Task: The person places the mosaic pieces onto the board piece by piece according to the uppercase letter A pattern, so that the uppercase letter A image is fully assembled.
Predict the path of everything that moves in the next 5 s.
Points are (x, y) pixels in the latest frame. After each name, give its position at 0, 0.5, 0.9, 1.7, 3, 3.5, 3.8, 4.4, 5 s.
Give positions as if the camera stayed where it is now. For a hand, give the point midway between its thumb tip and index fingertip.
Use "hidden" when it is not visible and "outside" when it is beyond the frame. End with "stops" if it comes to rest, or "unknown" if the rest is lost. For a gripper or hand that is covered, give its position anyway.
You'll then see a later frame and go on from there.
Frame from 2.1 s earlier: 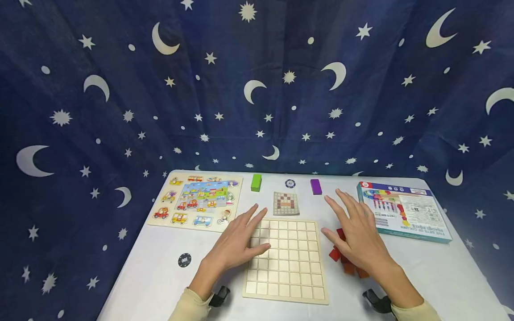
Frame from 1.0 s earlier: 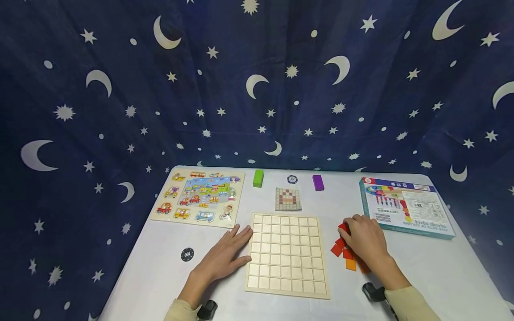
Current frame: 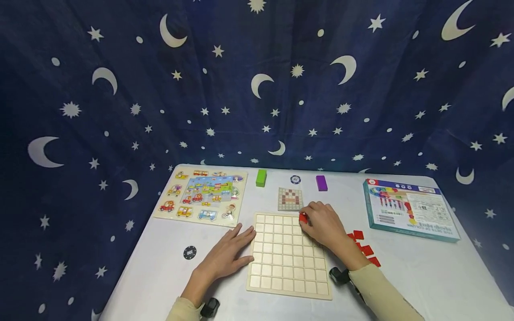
red square mosaic tile: (303, 218) (287, 219) stops
red square mosaic tile: (358, 235) (358, 235) (358, 235) hidden (350, 228) (307, 224) (298, 228) stops
right hand: (305, 218) (287, 221) (288, 221) (326, 223) (351, 231) (308, 227) (299, 231) (320, 228) (351, 240)

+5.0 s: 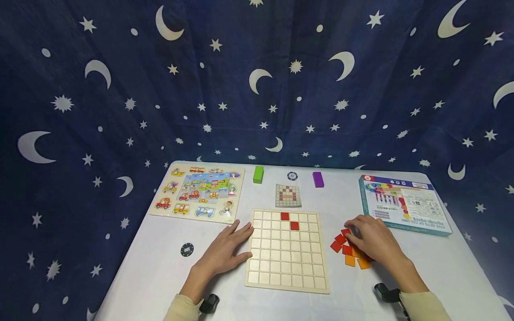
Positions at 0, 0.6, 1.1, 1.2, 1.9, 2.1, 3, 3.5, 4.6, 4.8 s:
red square mosaic tile: (346, 233) (348, 229) (348, 228) (348, 228) (339, 226) (328, 227) (306, 235) stops
right hand: (348, 235) (349, 233) (351, 232) (351, 232) (342, 230) (330, 230) (307, 238) (307, 238) (309, 237) (317, 235)

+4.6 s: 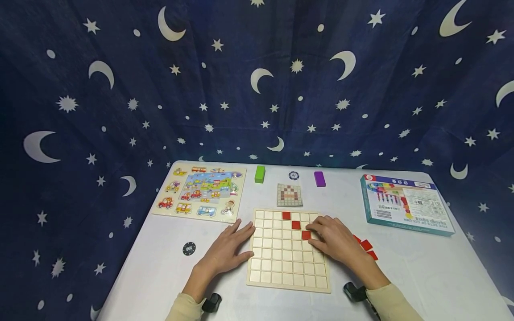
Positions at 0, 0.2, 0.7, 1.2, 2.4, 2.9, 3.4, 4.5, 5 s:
red square mosaic tile: (357, 239) (357, 239) (357, 238) (357, 238) (330, 238) (310, 241) (307, 244) stops
right hand: (310, 236) (319, 235) (350, 239) (360, 242) (333, 241) (312, 244) (310, 246) (330, 246) (365, 245)

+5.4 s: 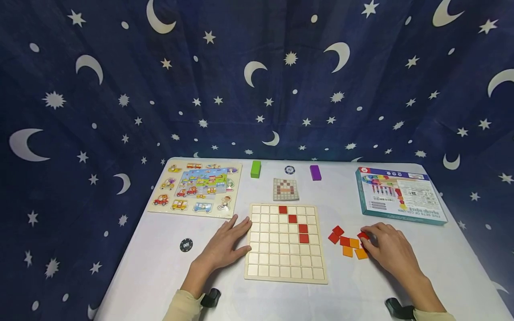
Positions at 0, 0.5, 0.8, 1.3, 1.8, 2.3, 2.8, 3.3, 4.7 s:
red square mosaic tile: (363, 236) (364, 236) (365, 235) (361, 233) (326, 239) (306, 248) stops
red square mosaic tile: (367, 247) (367, 247) (367, 247) (367, 247) (367, 247) (367, 247) (367, 247) hidden (357, 234)
right hand: (366, 239) (367, 239) (367, 239) (363, 236) (326, 242) (305, 250) (307, 250) (338, 242) (361, 237)

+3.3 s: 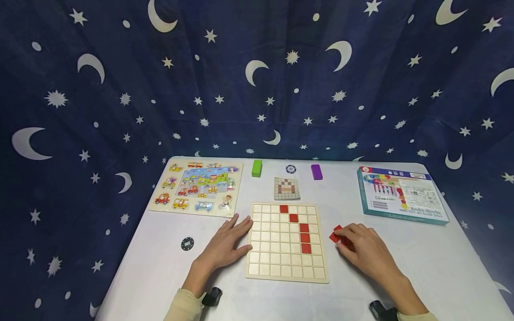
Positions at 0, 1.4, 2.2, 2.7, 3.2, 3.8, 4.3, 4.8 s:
red square mosaic tile: hidden (358, 234) (288, 217) (274, 216) stops
right hand: (339, 242) (362, 237) (290, 219) (276, 218) (277, 218) (277, 218) (280, 217) (314, 219)

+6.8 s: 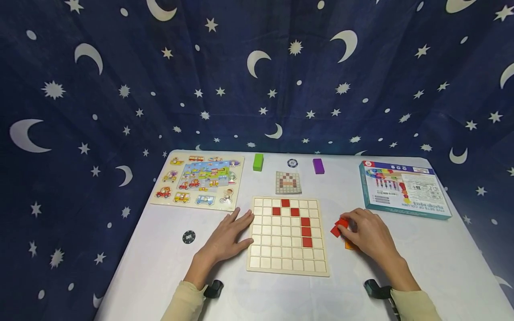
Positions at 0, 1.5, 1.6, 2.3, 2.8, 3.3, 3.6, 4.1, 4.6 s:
red square mosaic tile: (343, 223) (267, 219) stops
red square mosaic tile: (340, 225) (340, 225) (340, 225) (340, 225) (340, 225) (344, 223) (344, 224) (346, 222) (306, 222)
right hand: (344, 224) (265, 220) (269, 219) (325, 213) (341, 224) (349, 225) (348, 227) (349, 226) (310, 226)

